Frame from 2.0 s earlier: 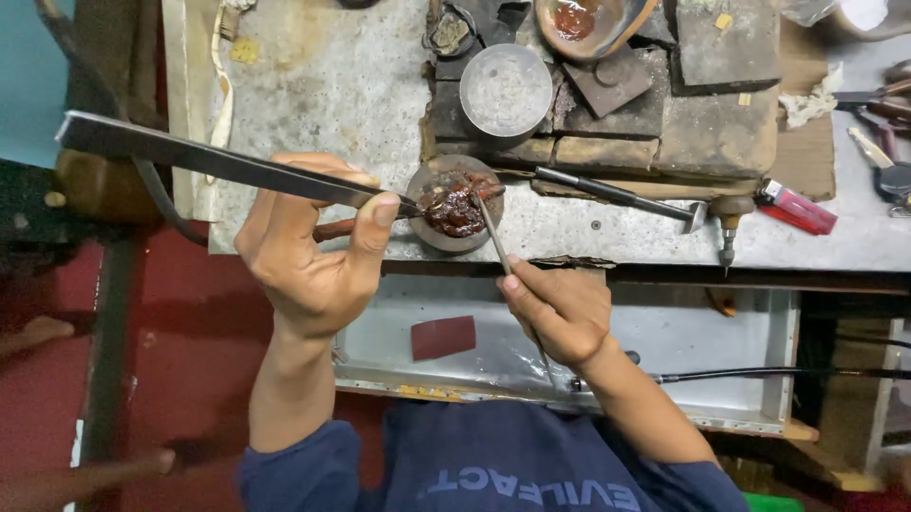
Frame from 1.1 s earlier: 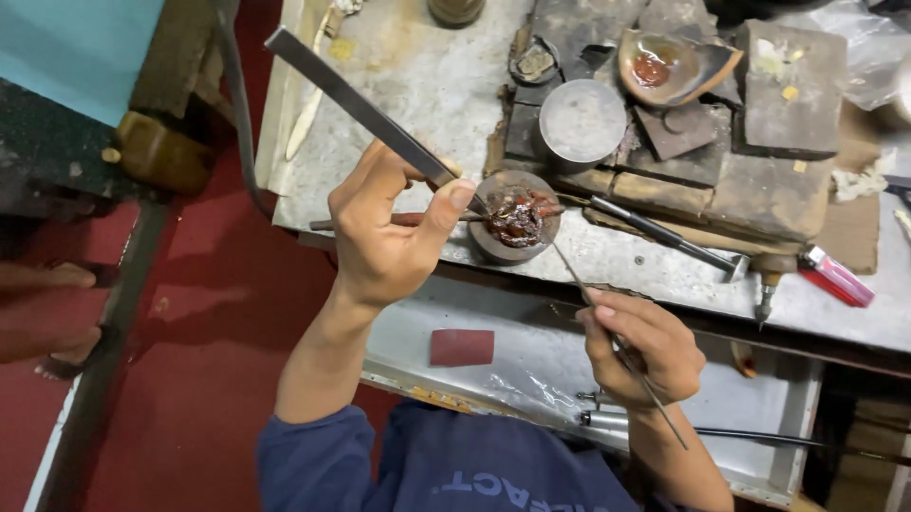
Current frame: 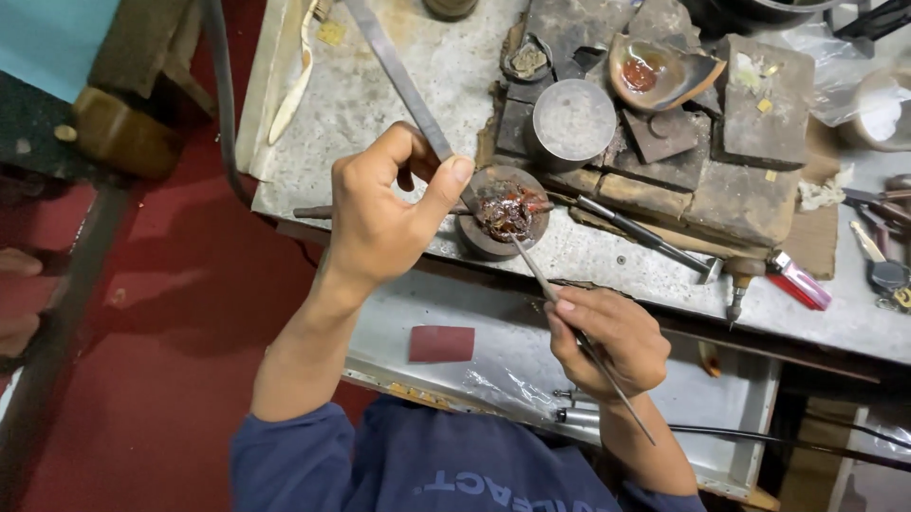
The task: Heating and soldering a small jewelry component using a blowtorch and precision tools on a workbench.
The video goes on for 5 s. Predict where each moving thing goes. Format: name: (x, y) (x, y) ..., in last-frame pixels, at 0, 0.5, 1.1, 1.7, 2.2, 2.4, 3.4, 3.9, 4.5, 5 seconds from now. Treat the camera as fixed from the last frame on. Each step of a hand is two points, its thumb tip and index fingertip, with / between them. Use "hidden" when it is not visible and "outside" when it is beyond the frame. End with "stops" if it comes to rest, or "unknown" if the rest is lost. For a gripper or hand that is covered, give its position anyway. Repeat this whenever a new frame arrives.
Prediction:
long steel tweezers: (406, 92) (474, 100) (461, 107) (446, 105) (408, 119) (400, 161) (385, 211) (390, 239) (372, 263) (391, 247)
thin needle file: (582, 338) (582, 340) (573, 340) (660, 390) (674, 430) (684, 461) (594, 361) (604, 368) (591, 342) (562, 334)
small metal ring: hidden hidden hidden hidden (516, 228) (516, 228) (519, 237) (514, 228) (478, 240) (478, 237)
left hand: (461, 160)/(443, 178) (497, 162)/(472, 178) (487, 152)/(464, 177) (477, 151)/(455, 173) (487, 200)/(472, 199) (496, 219)/(479, 203) (485, 234)/(471, 235) (492, 239)/(473, 234) (458, 256)/(439, 241) (460, 243)/(448, 233)
right hand: (550, 314)/(554, 308) (547, 315)/(552, 317) (543, 320)/(546, 319) (640, 402)/(661, 361) (674, 429)/(681, 403) (670, 469)/(698, 429) (562, 331)/(564, 316) (568, 351)/(571, 323) (556, 315)/(560, 311) (532, 303)/(529, 301)

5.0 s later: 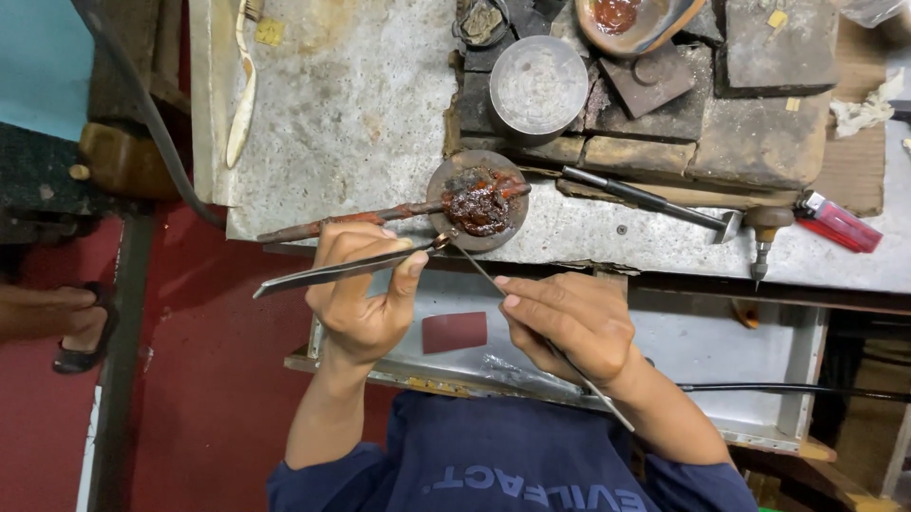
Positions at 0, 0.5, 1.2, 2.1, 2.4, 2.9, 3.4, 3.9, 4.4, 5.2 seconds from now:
long steel tweezers: (346, 270) (350, 270) (287, 269) (229, 256) (271, 363) (345, 394) (453, 393) (438, 375) (289, 254) (307, 301)
thin needle file: (544, 337) (549, 331) (572, 294) (556, 282) (587, 332) (561, 370) (589, 372) (628, 281) (575, 331) (567, 341)
small metal ring: (441, 242) (446, 238) (428, 237) (398, 255) (433, 270) (444, 260) (466, 260) (477, 223) (469, 213) (479, 215)
left hand: (420, 254)/(409, 243) (426, 251)/(409, 241) (388, 252)/(377, 241) (320, 266)/(333, 251) (382, 325)/(367, 294) (423, 302)/(398, 304) (472, 334)/(453, 334) (465, 296)/(463, 303) (402, 233)/(387, 221) (429, 259)/(403, 241)
right hand: (509, 306)/(504, 306) (515, 302)/(508, 299) (539, 274)/(541, 272) (540, 278)/(534, 274) (556, 318)/(570, 318) (529, 352)/(534, 341) (536, 333)/(546, 330) (590, 263)/(586, 258) (537, 313)/(536, 305) (539, 321)/(532, 313)

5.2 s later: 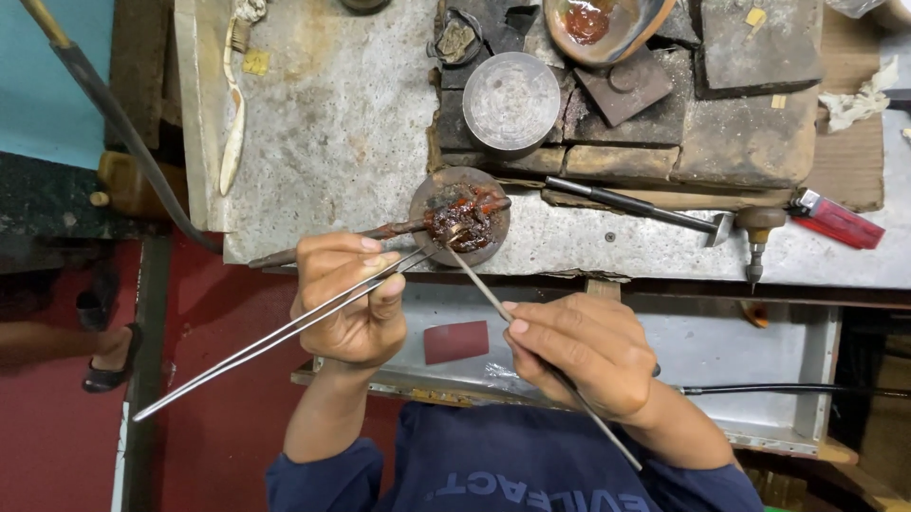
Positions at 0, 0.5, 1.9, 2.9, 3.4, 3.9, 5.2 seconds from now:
long steel tweezers: (285, 330) (268, 342) (262, 294) (285, 313) (296, 326) (305, 289) (238, 256)
thin needle file: (545, 358) (547, 356) (570, 343) (604, 349) (610, 351) (599, 333) (565, 327)
small metal ring: (454, 236) (448, 240) (452, 249) (458, 264) (462, 263) (454, 232) (419, 232)
left hand: (404, 283)/(381, 265) (390, 293)/(368, 274) (379, 276)/(369, 260) (411, 302)/(400, 264) (421, 307)/(411, 272) (422, 267)/(402, 235) (362, 252)/(350, 224)
right hand: (517, 339)/(509, 331) (521, 341)/(516, 330) (535, 329)/(527, 327) (553, 327)/(551, 327) (551, 324)/(548, 322) (546, 303)/(546, 300) (537, 312)/(532, 313)

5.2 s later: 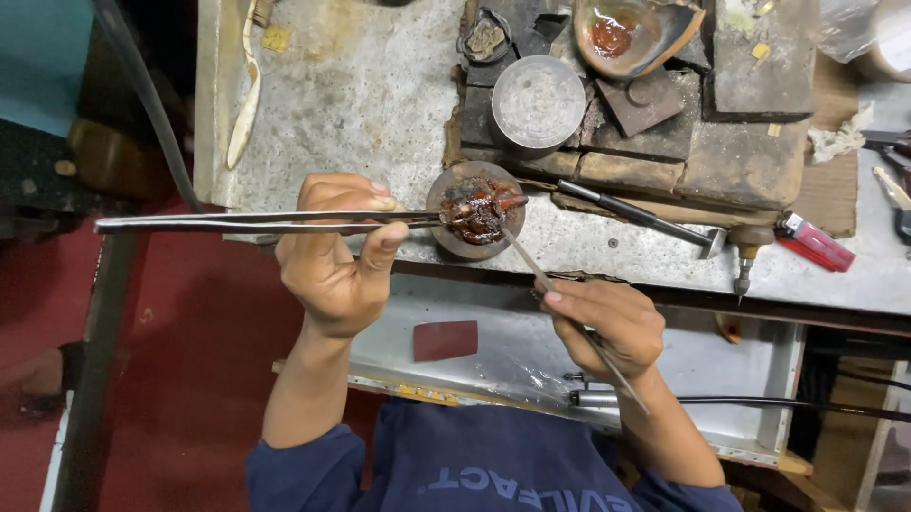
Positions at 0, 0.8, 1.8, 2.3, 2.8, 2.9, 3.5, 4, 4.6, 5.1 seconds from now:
long steel tweezers: (270, 222) (281, 216) (316, 247) (346, 62) (341, 67) (340, 67) stops
thin needle file: (576, 321) (622, 331) (561, 267) (754, 395) outside (888, 463) (823, 404) (668, 327) (684, 330) (673, 320)
small metal ring: (455, 213) (455, 219) hidden hidden hidden hidden hidden hidden (549, 205) (549, 205)
left hand: (400, 227)/(386, 200) (384, 233)/(375, 214) (375, 257)/(399, 260) (316, 120)/(313, 60) (399, 394)/(404, 390) (483, 400)/(471, 393) (584, 336)/(598, 331) (484, 315)/(475, 304) (515, 260)/(500, 196) (510, 288)/(499, 214)
right hand: (549, 306)/(544, 307) (586, 302)/(591, 294) (515, 267)/(512, 246) (783, 346)/(830, 257) (900, 500)/(904, 456) (899, 468)/(905, 431) (809, 402)/(807, 358) (650, 324)/(659, 319) (670, 322)/(674, 319) (656, 315)/(662, 310)

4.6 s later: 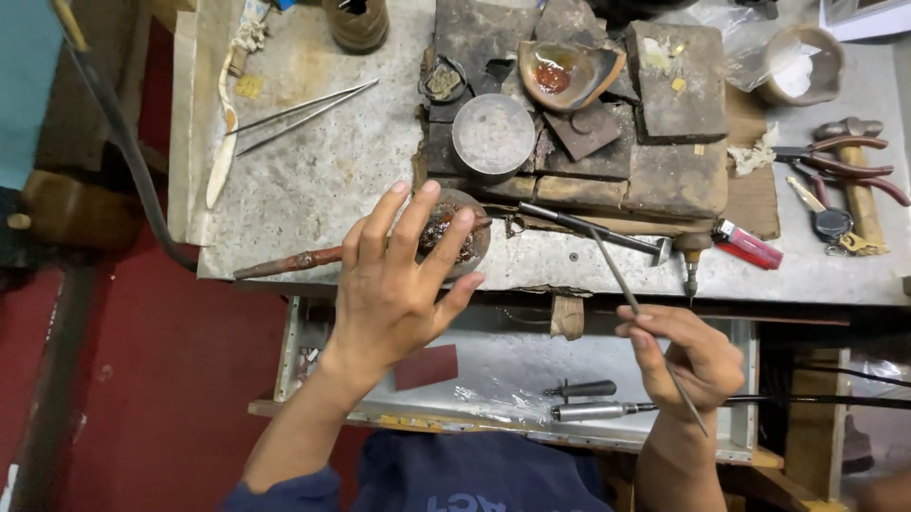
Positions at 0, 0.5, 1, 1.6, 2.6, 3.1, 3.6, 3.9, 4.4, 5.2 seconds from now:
thin needle file: (646, 330) (652, 300) (705, 286) (548, 291) (632, 310) (615, 356) (741, 337) (822, 325) (811, 208) (811, 208)
red lighter: (749, 245) (749, 245) (749, 245) (749, 245) (749, 245) (749, 245) (749, 245) (749, 245) (737, 248) (673, 272)
gas blowtorch with hose: (68, 26) (68, 26) (68, 26) (68, 26) (68, 26) (68, 26) (68, 26) (68, 26) (68, 26) outside
left hand: (486, 275)/(467, 216) (483, 302)/(468, 232) (440, 285)/(384, 212) (463, 287)/(434, 228) (467, 260)/(469, 259) (448, 307)/(447, 305) (302, 352)/(310, 351) (168, 378)/(175, 400) (121, 362)/(99, 349) outside
right hand: (634, 324)/(637, 320) (620, 318)/(625, 313) (642, 327)/(642, 313) (525, 325)/(528, 314) (570, 328)/(557, 318) (560, 376)/(547, 365) (496, 460)/(492, 436) (763, 278)/(775, 274) (733, 248)/(742, 218) (726, 299)/(642, 274)

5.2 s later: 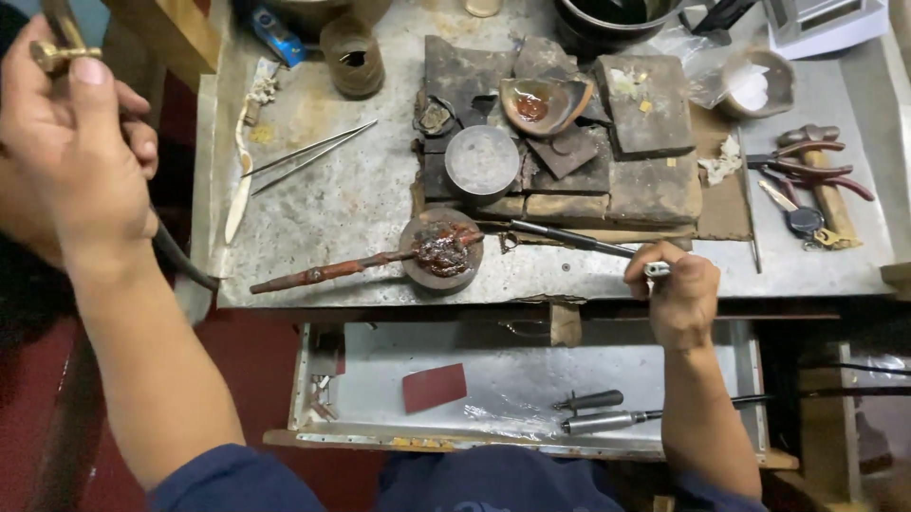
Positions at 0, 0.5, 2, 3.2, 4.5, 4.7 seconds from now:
long steel tweezers: (310, 154) (310, 154) (310, 154) (532, 181) (660, 253) (606, 230)
small metal ring: (508, 242) (508, 242) (508, 242) hidden (540, 240) (512, 185)
red lighter: (656, 273) (593, 256) (763, 211) hidden (745, 212) (745, 212)
gas blowtorch with hose: (64, 43) (92, 99) hidden (143, 198) (181, 245) (334, 231)
left hand: (89, 60)/(54, 13) (89, 78)/(147, 96) unknown
right hand: (703, 292)/(630, 279) (605, 231)/(575, 269) (740, 198)/(764, 185) (578, 187)/(585, 173) (610, 237)/(618, 236) (571, 201)/(578, 206)

